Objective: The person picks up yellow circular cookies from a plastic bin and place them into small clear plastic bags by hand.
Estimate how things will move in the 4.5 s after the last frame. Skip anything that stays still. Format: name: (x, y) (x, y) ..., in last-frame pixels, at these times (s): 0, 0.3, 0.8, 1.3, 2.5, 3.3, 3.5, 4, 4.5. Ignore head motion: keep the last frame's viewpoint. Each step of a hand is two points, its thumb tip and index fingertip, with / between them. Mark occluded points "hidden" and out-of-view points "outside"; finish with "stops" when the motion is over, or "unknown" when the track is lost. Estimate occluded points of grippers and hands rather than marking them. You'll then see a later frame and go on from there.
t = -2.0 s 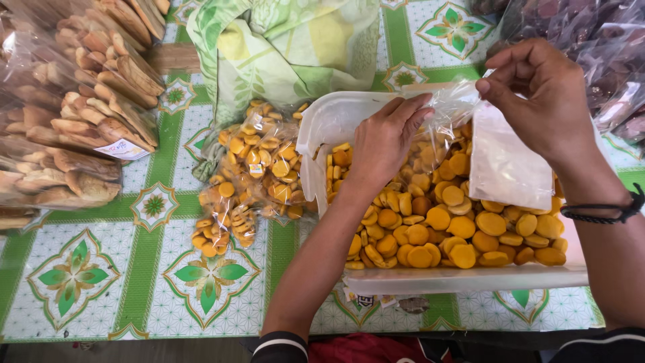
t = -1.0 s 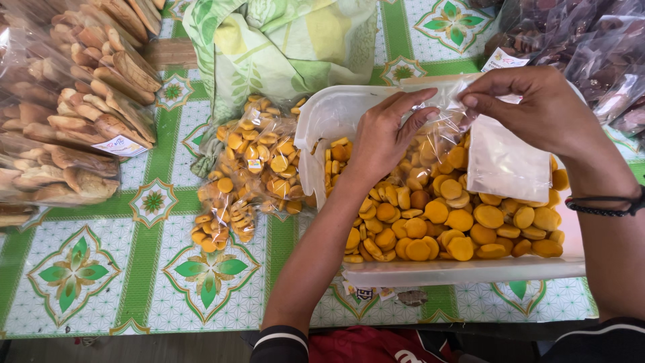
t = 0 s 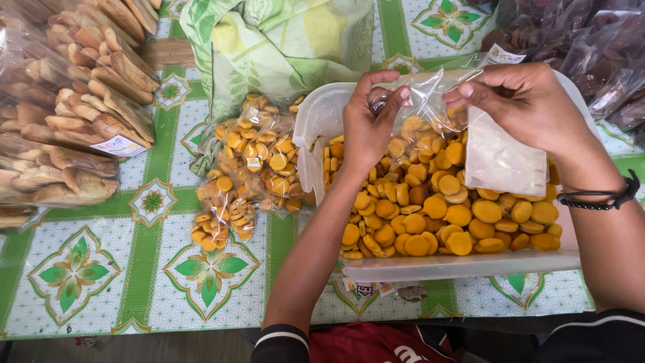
small clear plastic bag: (428, 103) (419, 97) (423, 83) (387, 52) (390, 62) (391, 61) (388, 54) (377, 55) (394, 54)
small handful of yellow cookies: hidden hidden hidden hidden hidden (361, 208) (364, 196) (396, 173) (430, 137)
left hand: (406, 91)/(397, 76) (407, 90)/(383, 61) (397, 88)/(391, 66) (353, 78)/(350, 70) (357, 81)/(354, 75) (359, 79)/(355, 73) (354, 77)/(350, 71) (345, 79)/(344, 77) (356, 78)/(356, 75)
right hand: (462, 94)/(453, 95) (463, 93)/(448, 90) (480, 64)/(467, 61) (389, 224)/(372, 185) (365, 207)/(346, 186) (362, 224)/(337, 193) (367, 201)/(348, 181) (404, 174)/(373, 161) (436, 143)/(413, 128)

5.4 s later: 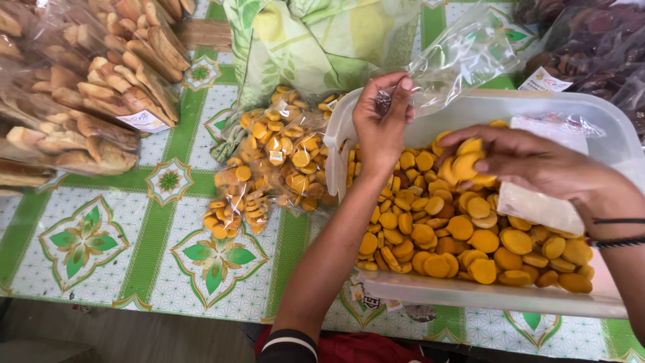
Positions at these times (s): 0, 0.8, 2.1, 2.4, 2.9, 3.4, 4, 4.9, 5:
small clear plastic bag: (459, 63) (478, 91) (408, 82) (411, 80) (406, 88) (406, 89) (407, 97) (410, 67) (411, 69)
small handful of yellow cookies: (464, 163) (497, 84) (410, 84) (411, 84) (408, 88) (408, 88) (409, 95) (405, 80) (407, 81)
left hand: (408, 83)/(406, 78) (436, 105)/(438, 88) (390, 84)/(402, 79) (389, 85)/(402, 80) (388, 88)/(400, 83) (387, 88)/(398, 82) (387, 91)/(397, 80) (386, 79)/(398, 73) (386, 79)/(396, 74)
right hand: (485, 163)/(451, 133) (518, 91)/(487, 67) (430, 245)/(397, 224) (420, 226)/(403, 210) (408, 247)/(395, 242) (408, 255)/(384, 235) (405, 247)/(378, 242) (377, 254)/(371, 222) (376, 262)/(369, 230)

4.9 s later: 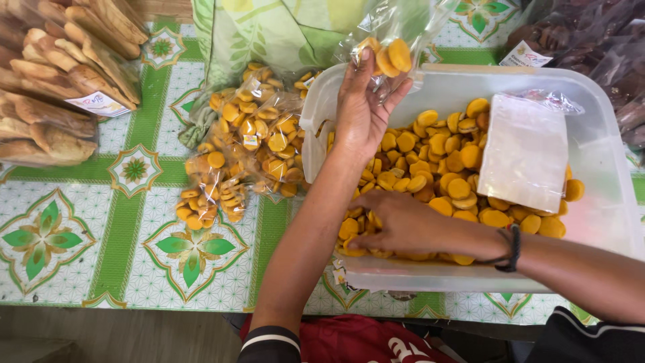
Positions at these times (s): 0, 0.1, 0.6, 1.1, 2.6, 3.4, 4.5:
larger handful of yellow cookies: hidden hidden (354, 243) (357, 245) (363, 247) (477, 103) (472, 114)
right hand: (356, 244)/(350, 210) (355, 251)/(348, 218) (360, 262)/(344, 229) (364, 264)/(347, 241) (359, 266)/(344, 251) (481, 99)/(460, 88) (476, 110)/(459, 99)

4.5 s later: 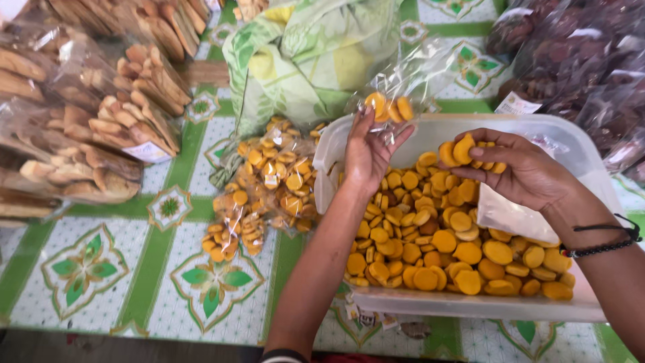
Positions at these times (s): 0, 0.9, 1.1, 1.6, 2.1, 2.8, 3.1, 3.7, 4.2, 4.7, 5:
small clear plastic bag: (398, 89) (401, 94) (403, 93) (400, 90) (395, 90) (398, 96) (407, 103) (405, 110) (419, 114) stops
small handful of yellow cookies: (389, 108) (389, 112) (391, 110) (389, 109) (388, 109) (389, 114) (398, 119) (398, 126) (401, 141) (400, 135) (393, 136)
larger handful of yellow cookies: (471, 154) (389, 238) (388, 241) (390, 245) (402, 214) (494, 103) (467, 88) (405, 104) (410, 122) (410, 114) (404, 117)
left hand: (371, 108)/(379, 101) (372, 110)/(380, 103) (373, 110)/(382, 103) (372, 109)/(380, 104) (369, 109)/(379, 102) (372, 110)/(381, 106) (382, 114)/(390, 110) (379, 109)/(404, 108) (366, 103)/(412, 109) (382, 118)/(408, 98) (383, 114)/(401, 101)
right hand: (474, 151)/(458, 142) (388, 245)/(380, 233) (387, 250)/(378, 237) (391, 250)/(381, 235) (401, 220)/(391, 210) (484, 125)/(472, 112) (456, 100)/(448, 73) (406, 104)/(403, 63) (454, 102)/(446, 62) (456, 111)/(443, 64) (474, 103)/(482, 66)

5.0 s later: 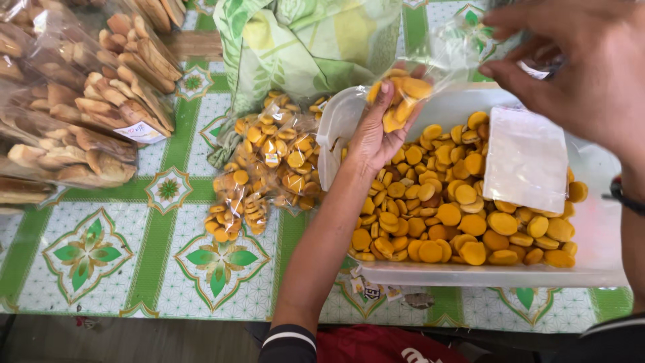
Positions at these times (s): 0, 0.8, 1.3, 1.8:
small clear plastic bag: (418, 81) (395, 71) (395, 70) (390, 70)
small handful of yellow cookies: (394, 109) (384, 95) (381, 94) (377, 95)
larger handful of yellow cookies: (405, 88) (393, 73) (389, 73) (386, 74)
left hand: (383, 86)/(401, 71) (373, 62)/(391, 57) (366, 66)/(385, 63) (362, 68)/(384, 63)
right hand: (485, 65)/(495, 22) (519, 133)/(557, 101) (389, 315)/(380, 292) (387, 307)/(381, 286)

